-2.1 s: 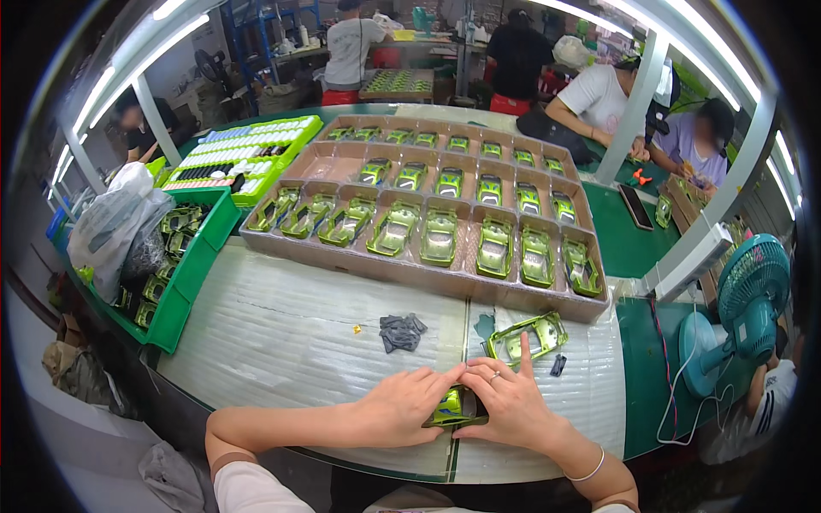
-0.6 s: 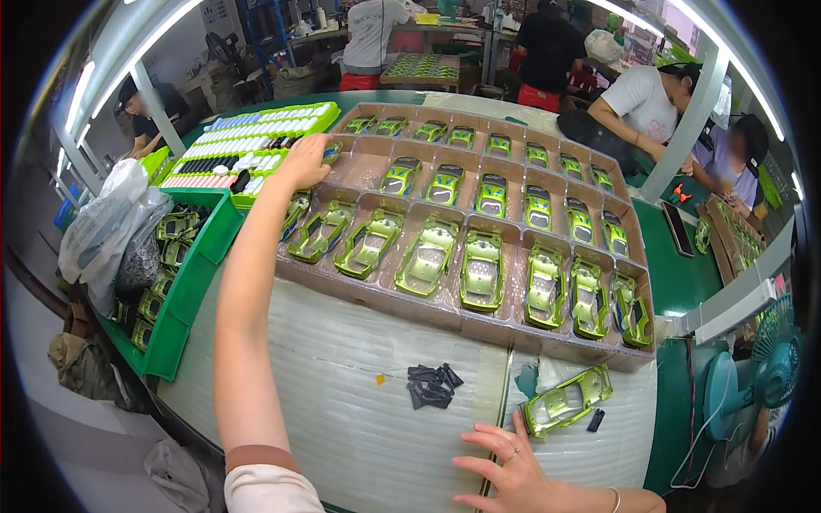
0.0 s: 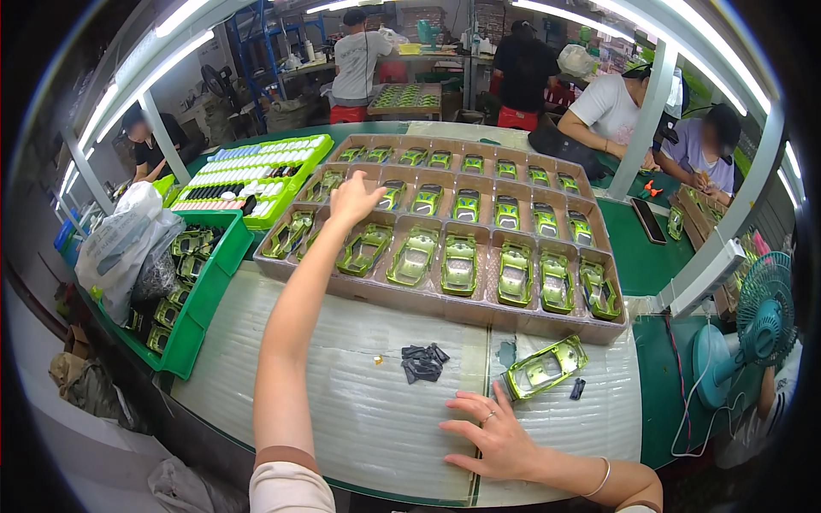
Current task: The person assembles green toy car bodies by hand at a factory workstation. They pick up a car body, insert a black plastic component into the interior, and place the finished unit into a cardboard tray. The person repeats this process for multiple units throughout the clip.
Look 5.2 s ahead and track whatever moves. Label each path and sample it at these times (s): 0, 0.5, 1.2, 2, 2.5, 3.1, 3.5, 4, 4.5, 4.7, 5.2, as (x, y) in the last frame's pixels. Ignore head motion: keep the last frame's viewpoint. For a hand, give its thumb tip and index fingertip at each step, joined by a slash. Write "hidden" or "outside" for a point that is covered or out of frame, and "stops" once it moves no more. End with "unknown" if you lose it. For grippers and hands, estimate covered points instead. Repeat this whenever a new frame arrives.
green toy car body: (390, 195) (385, 174) (546, 389) (656, 314) (571, 388) (550, 409) (523, 404) (531, 410) (520, 406) (516, 403) (516, 411)
small black plastic part: (577, 389) (577, 389) (577, 389) (555, 395) (534, 399) (535, 425) (520, 385) (526, 390) (516, 384) stops
left hand: (382, 193)/(363, 178) (391, 186)/(369, 175) (508, 422)/(525, 417) (571, 415)/(582, 395) (515, 409)/(535, 408) (517, 423)/(532, 414) (503, 393)/(506, 385) (507, 398)/(514, 395) (498, 393)/(498, 392) (502, 393)/(498, 390) (502, 395)/(517, 373)
right hand: (449, 458)/(447, 428) (449, 455)/(447, 427) (527, 414)/(529, 354) (667, 333)/(663, 279) (543, 416)/(583, 361) (523, 432)/(547, 379) (494, 440)/(517, 382) (493, 446)/(521, 379) (488, 439)/(516, 382) stops

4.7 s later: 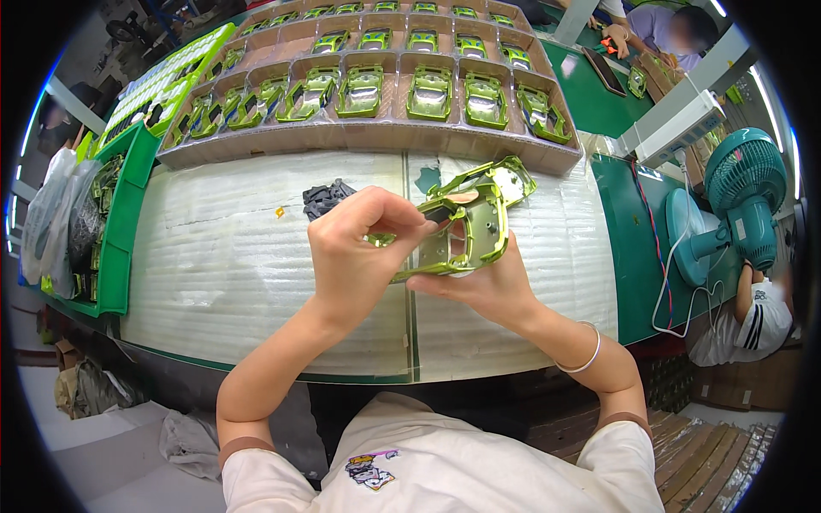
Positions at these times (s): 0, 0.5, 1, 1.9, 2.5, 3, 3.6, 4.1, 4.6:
green toy car body: (439, 232) (439, 241) (377, 251) (405, 290) (406, 247) (490, 195) (478, 199) (475, 218) (467, 231)
small black plastic part: hidden hidden hidden hidden hidden (323, 195) (360, 194) (436, 227) (455, 257)
left hand: (423, 223)/(414, 217) (425, 227)/(437, 194) (414, 231)/(416, 202) (434, 272)/(422, 249) (420, 220)/(419, 202) (314, 190)/(314, 179) (355, 186)/(350, 187) (437, 246)/(433, 208) (448, 267)/(461, 240)
right hand: (408, 286)/(436, 212) (414, 287)/(437, 214) (437, 245)/(448, 193) (441, 266)/(448, 246) (443, 268)/(447, 188) (462, 245)/(483, 149) (445, 240)/(479, 159) (443, 241)/(489, 186) (447, 254)/(473, 210)

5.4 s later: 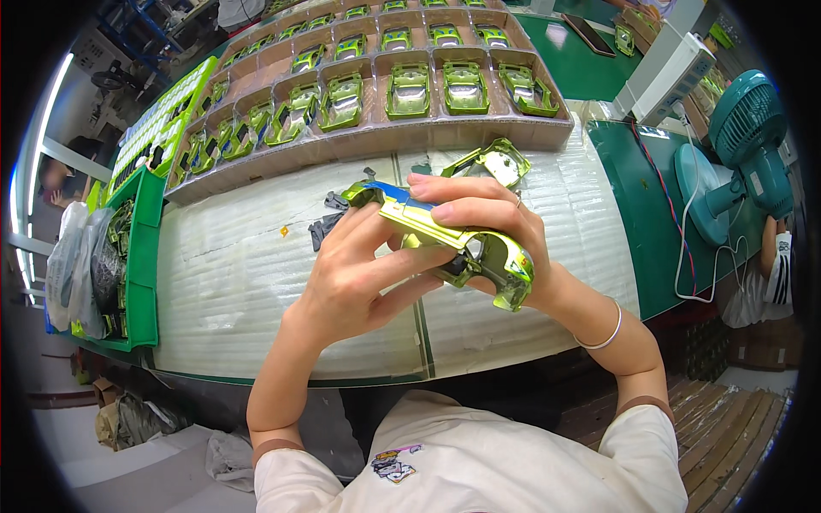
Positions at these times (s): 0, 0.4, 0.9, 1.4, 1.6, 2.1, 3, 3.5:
green toy car body: (443, 237) (448, 239) (451, 237) (450, 239) (449, 242) (451, 245) (473, 264) (487, 271)
left hand: (431, 279)/(447, 248) (420, 276)/(440, 255) (428, 274)/(443, 257) (431, 276)/(442, 258) (432, 278)/(444, 260) (426, 281)/(443, 262) (421, 256)/(432, 212) (448, 289)/(436, 243)
right hand: (433, 264)/(438, 212) (426, 270)/(436, 202) (427, 275)/(434, 196) (430, 281)/(432, 200) (430, 282)/(430, 205) (430, 281)/(427, 211) (443, 255)/(434, 231) (440, 259)/(463, 228)

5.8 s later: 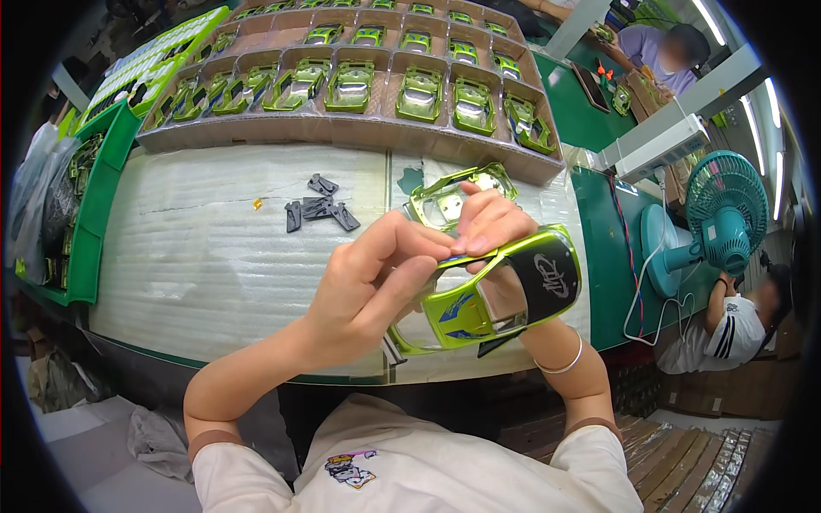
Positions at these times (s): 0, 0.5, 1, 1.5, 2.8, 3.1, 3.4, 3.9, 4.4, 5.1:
green toy car body: (485, 295) (483, 264) (479, 271) (431, 203) (448, 215) (446, 217) (425, 175) (317, 78) (253, 33) (253, 33)
left hand: (427, 270)/(438, 256) (455, 315)/(440, 203) (449, 319)/(437, 194) (416, 263)/(343, 138) (435, 272)/(383, 159) (433, 270)/(388, 157) (414, 220)/(381, 118) (235, 44)/(257, 26) (313, 33)/(311, 21) (321, 189)/(341, 165)
right hand: (445, 277)/(467, 256) (476, 239)/(487, 214) (462, 239)/(474, 223) (469, 244)/(451, 182) (447, 285)/(465, 246) (445, 272)/(457, 146) (438, 247)/(462, 148) (402, 285)/(401, 215) (415, 269)/(409, 245) (479, 241)/(466, 163)

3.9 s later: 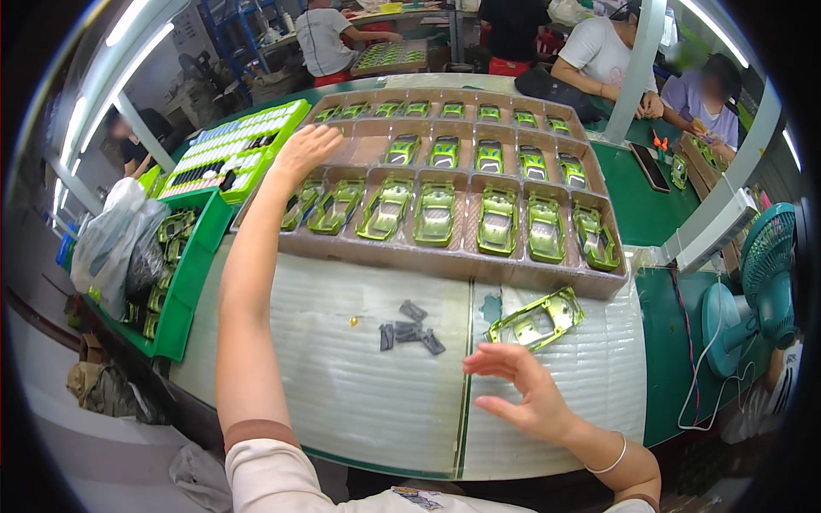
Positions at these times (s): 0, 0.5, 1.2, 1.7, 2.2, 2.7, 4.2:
green toy car body: (390, 198) (336, 144) stops
green toy car body: (536, 322) (536, 322) (531, 325) (499, 344) (488, 352) (486, 352) (514, 424)
small black plastic part: (413, 310) (413, 310) (421, 312) (458, 340) (503, 372) (501, 371) hidden
left hand: (322, 150)/(340, 133) (395, 150)/(391, 136) (411, 311)/(430, 292) (479, 349)/(475, 349) (473, 373)/(477, 371) (472, 367)/(478, 367) (490, 419)/(490, 376)
right hand: (477, 402)/(480, 346) (489, 389)/(485, 369) (548, 355)/(538, 290) (525, 353)/(517, 314) (527, 349)/(512, 346) (514, 356)/(500, 353) (501, 420)/(504, 404)

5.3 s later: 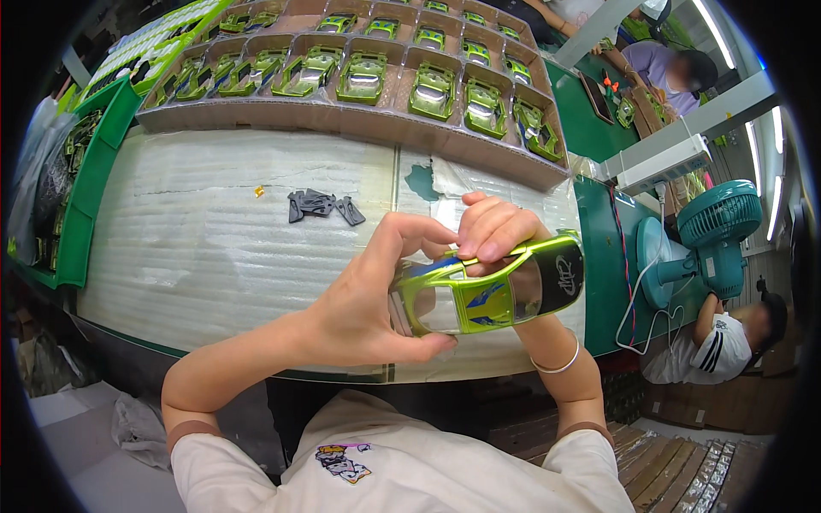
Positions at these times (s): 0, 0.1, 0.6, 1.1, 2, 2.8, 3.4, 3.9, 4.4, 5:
green toy car body: (488, 287) (495, 291) (489, 293) (484, 290) (489, 295) outside (298, 14) stops
green toy car body: (336, 23) (336, 23) (336, 23) (336, 23) (336, 23) (336, 23) outside (478, 180) (506, 179) (479, 185)
left hand: (441, 342)/(447, 239) (441, 348)/(449, 248) (440, 356)/(447, 242) (437, 349)/(443, 242) (418, 262)/(471, 318) (302, 19)/outside (353, 5)/outside (428, 199)/(431, 164) (368, 232)/(349, 218) (353, 202)/(349, 192)
right hand: (453, 281)/(482, 260) (458, 288)/(488, 271) (466, 268)/(488, 253) (473, 273)/(493, 251) (456, 285)/(483, 272) (424, 233)/(418, 215) (443, 210)/(438, 182) (497, 182)/(478, 157) (464, 209)/(520, 142) (444, 216)/(497, 150)

